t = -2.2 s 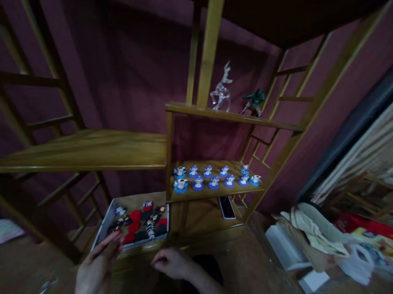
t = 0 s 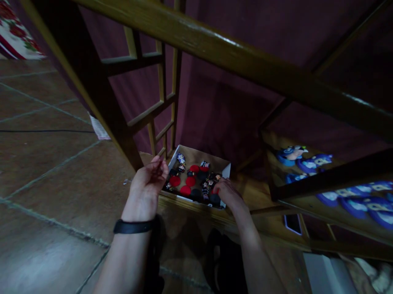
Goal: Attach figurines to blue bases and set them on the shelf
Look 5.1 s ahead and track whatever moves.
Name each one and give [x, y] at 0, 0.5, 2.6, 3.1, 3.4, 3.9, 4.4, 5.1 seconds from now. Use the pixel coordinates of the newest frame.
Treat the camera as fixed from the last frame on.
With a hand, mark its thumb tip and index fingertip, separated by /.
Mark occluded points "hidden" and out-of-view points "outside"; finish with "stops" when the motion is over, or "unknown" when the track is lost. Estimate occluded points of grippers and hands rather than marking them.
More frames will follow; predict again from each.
purple and white figurine: [181, 158] [181, 158] hidden [214, 170] stops
round red base: [191, 181] [191, 181] [173, 169] [198, 170] [200, 169] [203, 168] [203, 168] [198, 167]
left hand: [159, 164]/[158, 157] [161, 165]/[159, 157] [171, 166]/[172, 160] [199, 169]/[201, 165] [200, 168]/[200, 166] [201, 170]/[202, 167] [204, 171]/[204, 167] [206, 172]/[204, 169]
right hand: [219, 190]/[213, 193] [209, 185]/[203, 179] unknown

